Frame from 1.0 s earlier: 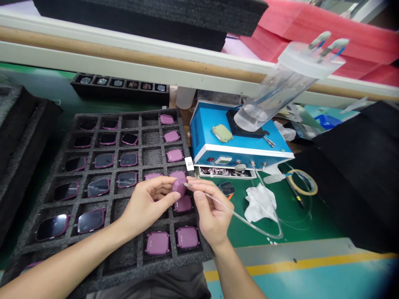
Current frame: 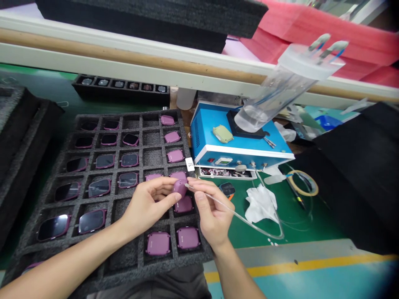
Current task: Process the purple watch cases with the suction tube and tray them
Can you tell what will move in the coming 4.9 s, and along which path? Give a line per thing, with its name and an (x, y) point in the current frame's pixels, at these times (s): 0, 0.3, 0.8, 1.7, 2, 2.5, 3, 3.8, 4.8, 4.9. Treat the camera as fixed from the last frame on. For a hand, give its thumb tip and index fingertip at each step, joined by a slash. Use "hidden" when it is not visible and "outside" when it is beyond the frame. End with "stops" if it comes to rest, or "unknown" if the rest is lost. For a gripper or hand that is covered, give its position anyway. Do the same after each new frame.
clear suction tube: (240, 217) (241, 217) (244, 226) (247, 225) (245, 220) (236, 214) (236, 215) (236, 215) (240, 216) (240, 217)
purple watch case: (180, 188) (180, 188) (151, 158) stops
purple watch case: (128, 180) (128, 180) (136, 177) (149, 171) (183, 187) stops
left hand: (183, 195)/(180, 184) (183, 195)/(181, 184) (151, 160)/(157, 151) (148, 179)/(154, 171) (187, 192)/(186, 182) stops
right hand: (197, 193)/(191, 189) (198, 192)/(190, 189) (200, 201)/(196, 196) (201, 201)/(196, 197) (201, 195)/(195, 191) (199, 194)/(195, 190) (199, 194)/(195, 190) (200, 195)/(194, 191) (198, 192)/(191, 189) (198, 193)/(191, 189)

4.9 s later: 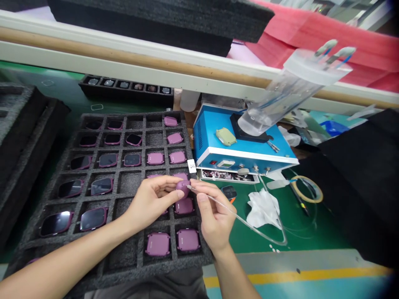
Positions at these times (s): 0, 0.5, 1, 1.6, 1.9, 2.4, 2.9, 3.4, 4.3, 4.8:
clear suction tube: (242, 220) (241, 219) (242, 219) (242, 219) (241, 219) (242, 220) (242, 229) (245, 231) (237, 219) (235, 218)
purple watch case: (183, 189) (183, 189) (183, 189) (183, 189) (183, 189) (183, 189) (157, 134) (154, 141) stops
purple watch case: (132, 159) (132, 159) (132, 159) (132, 159) (132, 159) (132, 159) (132, 159) (134, 161) (182, 187) (181, 188)
left hand: (188, 194)/(187, 184) (188, 193)/(187, 184) (187, 193)/(187, 183) (187, 193)/(187, 183) (188, 194)/(188, 183) (188, 193)/(187, 183) (156, 135)/(164, 133) (130, 164)/(134, 161) (186, 194)/(186, 186) (186, 195)/(187, 185)
right hand: (200, 194)/(193, 191) (200, 194)/(193, 191) (200, 192)/(193, 190) (200, 193)/(193, 190) (200, 193)/(193, 190) (199, 193)/(193, 191) (199, 202)/(193, 199) (199, 203)/(194, 199) (200, 196)/(195, 192) (200, 195)/(194, 192)

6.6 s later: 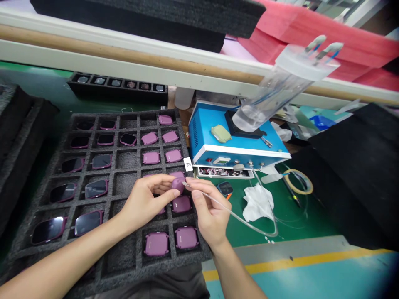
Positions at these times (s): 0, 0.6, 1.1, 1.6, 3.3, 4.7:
purple watch case: (178, 184) (178, 184) (178, 183) (159, 159) (148, 124) (148, 124)
purple watch case: (128, 140) (128, 140) (128, 140) (128, 140) hidden (176, 191)
left hand: (182, 191)/(180, 183) (181, 191)/(180, 183) (181, 191)/(180, 182) (163, 161)/(169, 151) unknown
right hand: (194, 191)/(188, 188) (194, 191)/(188, 188) (195, 191)/(188, 188) (196, 197)/(191, 193) (191, 199)/(187, 196) (197, 194)/(192, 192)

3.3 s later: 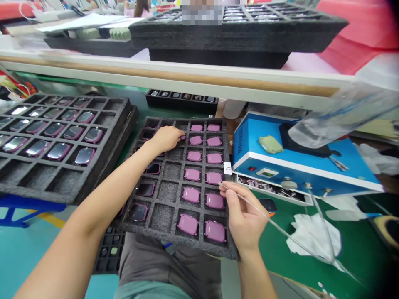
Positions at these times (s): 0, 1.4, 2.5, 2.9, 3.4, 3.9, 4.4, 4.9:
clear suction tube: (275, 225) (272, 214) (275, 215) stops
right hand: (228, 192)/(224, 189) (234, 189)/(229, 185) (234, 186)/(227, 181) stops

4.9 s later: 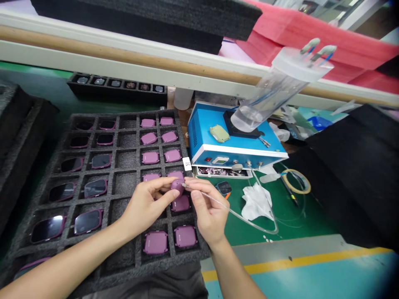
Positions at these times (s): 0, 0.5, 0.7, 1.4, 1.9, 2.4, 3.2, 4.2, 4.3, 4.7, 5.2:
clear suction tube: (235, 213) (235, 223) (236, 223) (238, 216) (235, 212) stops
purple watch case: (178, 186) (141, 232) (123, 256) stops
right hand: (194, 191)/(187, 188) (196, 200)/(192, 196) (196, 201)/(193, 197) (200, 195)/(194, 191) (196, 194)/(191, 191) (196, 194)/(191, 191) (194, 192)/(188, 189) stops

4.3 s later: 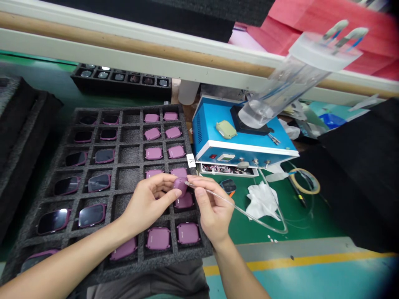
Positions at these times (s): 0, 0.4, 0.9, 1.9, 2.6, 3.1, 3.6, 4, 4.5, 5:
clear suction tube: (241, 210) (240, 210) (240, 210) (241, 225) (243, 220) (239, 212) (236, 210) (237, 210) (237, 211) (240, 211)
purple watch case: (180, 185) (180, 185) (180, 186) (128, 223) (123, 209) stops
purple watch case: (92, 215) (92, 215) (92, 215) hidden (138, 187) (182, 186) stops
left hand: (184, 191)/(180, 183) (184, 192)/(180, 182) (184, 191)/(181, 183) (126, 211)/(139, 205) (137, 199)/(142, 185) (187, 194)/(187, 182) (186, 194)/(189, 182) (186, 194)/(188, 183) (186, 193)/(186, 182) (186, 191)/(186, 180)
right hand: (198, 188)/(191, 185) (198, 189)/(191, 186) (197, 188)/(191, 185) (198, 200)/(194, 197) (199, 196)/(195, 193) (199, 191)/(194, 187) (198, 190)/(193, 188) (198, 191)/(193, 188) (198, 190)/(192, 187) (197, 187)/(190, 184)

